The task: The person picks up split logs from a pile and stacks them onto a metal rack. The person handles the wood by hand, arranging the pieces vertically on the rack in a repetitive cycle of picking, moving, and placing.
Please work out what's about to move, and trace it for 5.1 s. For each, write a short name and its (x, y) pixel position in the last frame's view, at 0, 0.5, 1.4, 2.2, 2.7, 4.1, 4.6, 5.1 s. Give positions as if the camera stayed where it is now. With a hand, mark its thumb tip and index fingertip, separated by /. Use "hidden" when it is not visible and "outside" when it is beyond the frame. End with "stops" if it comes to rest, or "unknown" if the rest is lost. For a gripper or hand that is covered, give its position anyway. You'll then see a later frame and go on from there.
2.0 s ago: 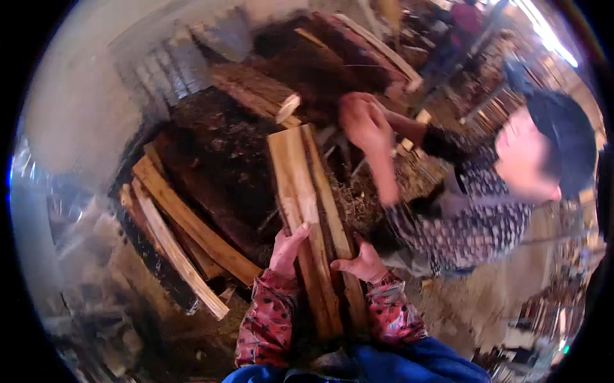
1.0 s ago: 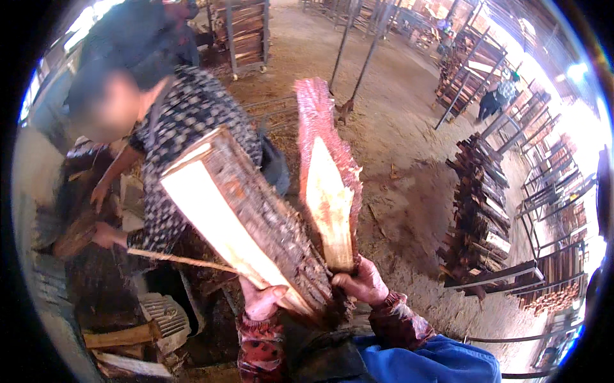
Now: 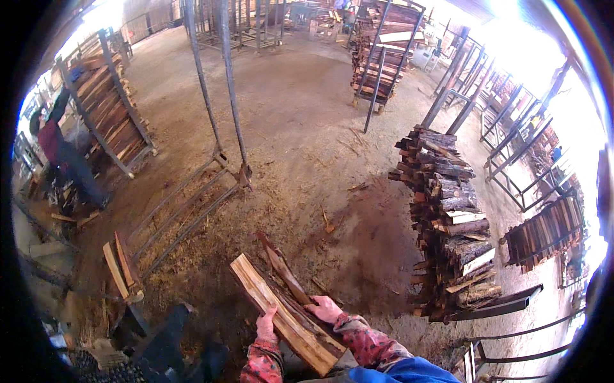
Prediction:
bundle of pale split wood: (286, 314) (276, 258) (225, 180) (215, 172) stops
thin pointed bark slab: (286, 276) (369, 293) (329, 245) (293, 224) (271, 210) hidden hidden hidden
left hand: (273, 304)/(275, 305) (270, 257)/(271, 261) (233, 194)/(231, 198) (231, 185)/(226, 189) (268, 202)/(270, 202) (286, 247)/(284, 250) (263, 271)/(266, 275) (287, 305)/(290, 305)
right hand: (307, 305)/(308, 301) (367, 295)/(367, 296) (331, 254)/(339, 257) (294, 231)/(301, 234) (268, 213)/(274, 217) (341, 258)/(341, 260) (316, 220)/(318, 222) (249, 216)/(255, 217)

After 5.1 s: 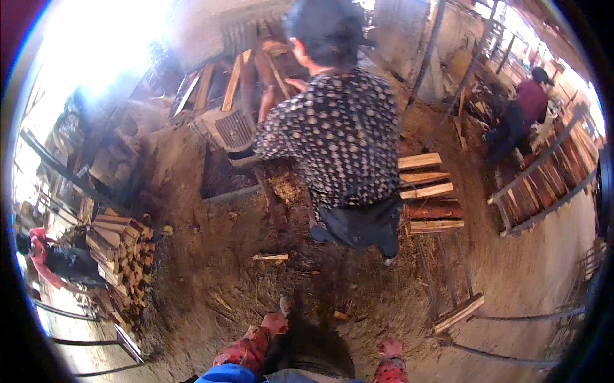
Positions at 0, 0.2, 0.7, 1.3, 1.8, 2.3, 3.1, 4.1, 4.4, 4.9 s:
dark bark slab with a pale tip: hidden (263, 86) (263, 86) (263, 86) (253, 83) (240, 81) (207, 78) stops
narrow pale wood plank: (233, 81) (233, 81) (233, 81) (233, 81) (233, 81) (226, 76) (217, 67) stops
bark-covered log sawn into slabs: hidden hidden hidden hidden hidden hidden (264, 50) (264, 50) (264, 50) (276, 63)
left hand: (290, 321)/(288, 322) (281, 316)/(281, 318) (256, 275)/(258, 277) (207, 246)/(208, 249) (172, 164)/(173, 165) (192, 109)/(190, 108) (198, 103)/(195, 101) (201, 108)/(195, 103) (199, 108)/(195, 104) (218, 79)/(218, 74)
right hand: (388, 339)/(384, 343) (376, 329)/(375, 332) (316, 273)/(318, 273) (277, 127)/(292, 122) (242, 102)/(263, 103) (231, 105)/(246, 98) (217, 93)/(217, 83) (234, 95)/(252, 87) (219, 98)/(233, 91) (290, 72)/(298, 76)

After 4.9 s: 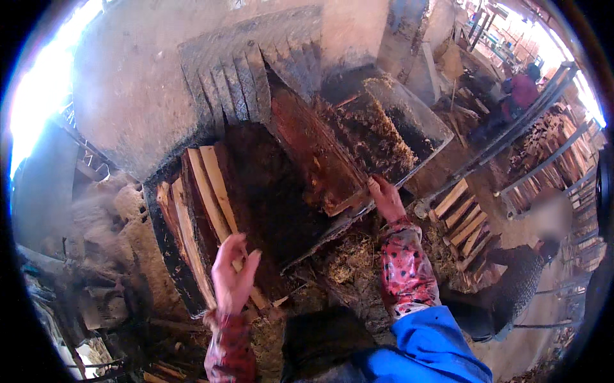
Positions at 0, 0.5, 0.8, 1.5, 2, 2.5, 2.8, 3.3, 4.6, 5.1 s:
bark-covered log sawn into slabs: (315, 153) (314, 163) (313, 174) (320, 197) (334, 215) (340, 237) (338, 253) (338, 305) outside outside
left hand: (253, 254)/(239, 236) (311, 156)/(277, 154) (306, 171)/(276, 164) (306, 174)/(273, 176) (326, 172)/(294, 173) (333, 238)/(303, 225) (335, 256)/(320, 242) (295, 328)/(304, 309) outside outside/(478, 379)
right hand: (370, 184)/(372, 180) (362, 217)/(365, 198) (350, 223)/(359, 196) (344, 245)/(340, 224) (311, 159)/(305, 156) (359, 256)/(360, 236) (358, 294)/(364, 266) (337, 382)/(374, 349) outside outside

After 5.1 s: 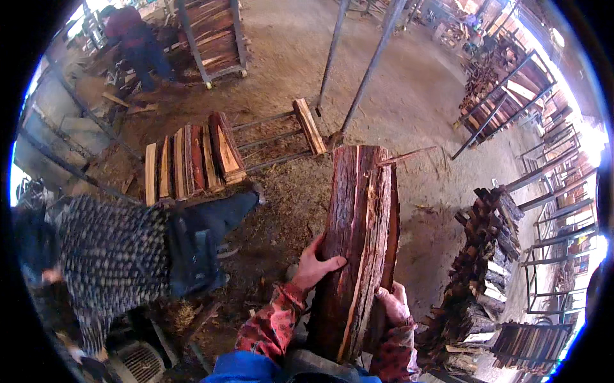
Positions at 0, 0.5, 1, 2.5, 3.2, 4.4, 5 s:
bark-covered log sawn into slabs: (357, 249) (347, 185) (322, 155) (289, 129) stops
orange-faced split slabs with bark edges: (389, 259) (372, 180) (339, 147) (325, 164) (328, 150) (365, 171) (355, 193)
narrow rough bark-covered slab: hidden hidden hidden (276, 150) (317, 158) (355, 180) (334, 175)
left hand: (343, 258)/(330, 235) (332, 182)/(327, 184) (310, 157)/(306, 164) (271, 144)/(266, 144) (316, 158)/(310, 157) (348, 151)/(339, 133) (322, 147)/(319, 147)
right hand: (375, 290)/(374, 281) (372, 205)/(370, 205) (343, 159)/(342, 163) (328, 175)/(330, 178) (327, 162)/(324, 166) (367, 197)/(365, 199) (358, 206)/(357, 213)

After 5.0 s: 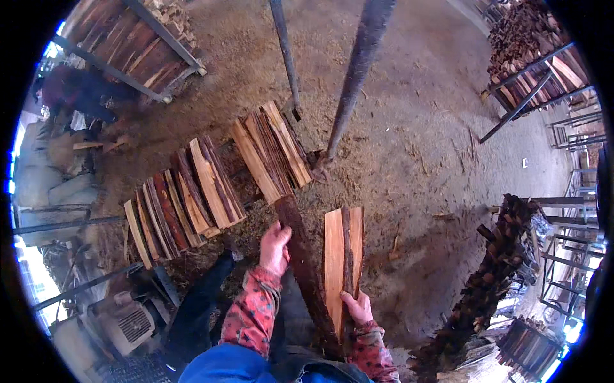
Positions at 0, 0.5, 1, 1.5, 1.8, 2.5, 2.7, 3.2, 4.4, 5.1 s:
orange-faced split slabs with bark edges: (343, 268) (351, 266) (348, 268) (331, 254) (316, 227) (296, 123) (294, 132) (293, 138) (300, 137) (302, 143)
narrow rough bark-covered slab: (307, 273) (302, 265) (286, 251) (290, 269) (290, 275) (306, 258) (307, 258) (307, 261) (305, 249) (303, 232)
left hand: (288, 231)/(287, 224) (301, 262)/(305, 257) (288, 245)/(289, 238) (292, 262)/(294, 257) (294, 271)/(294, 266) (306, 281)/(308, 276) (306, 282)/(307, 279) (307, 283)/(307, 281) (309, 272)/(311, 266) (306, 255)/(311, 253)
right hand: (343, 293)/(344, 293) (350, 281)/(353, 282) (352, 282)/(351, 282) (339, 277)/(341, 274) (328, 249)/(330, 243) (307, 153)/(311, 137) (307, 162)/(309, 145) (309, 182)/(315, 164) (327, 172)/(332, 163) (319, 269)/(319, 271)

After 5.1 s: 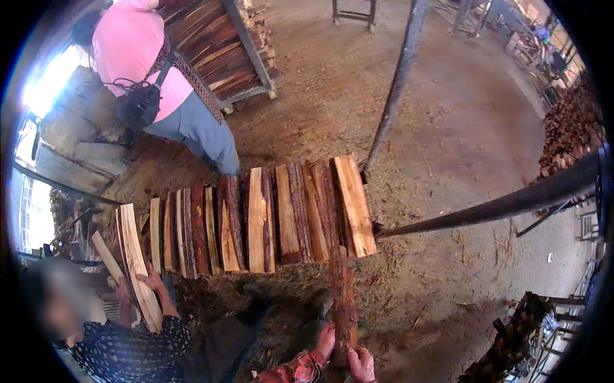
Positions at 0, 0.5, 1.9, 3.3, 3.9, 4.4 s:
narrow rough bark-covered slab: (342, 306) (351, 328) hidden hidden hidden hidden
left hand: (336, 326)/(341, 324) (352, 346)/(352, 344) (375, 372)/(371, 374) outside outside outside
right hand: (352, 350)/(349, 350) (339, 371)/(346, 371) (441, 382)/outside (349, 366)/(355, 363) outside outside

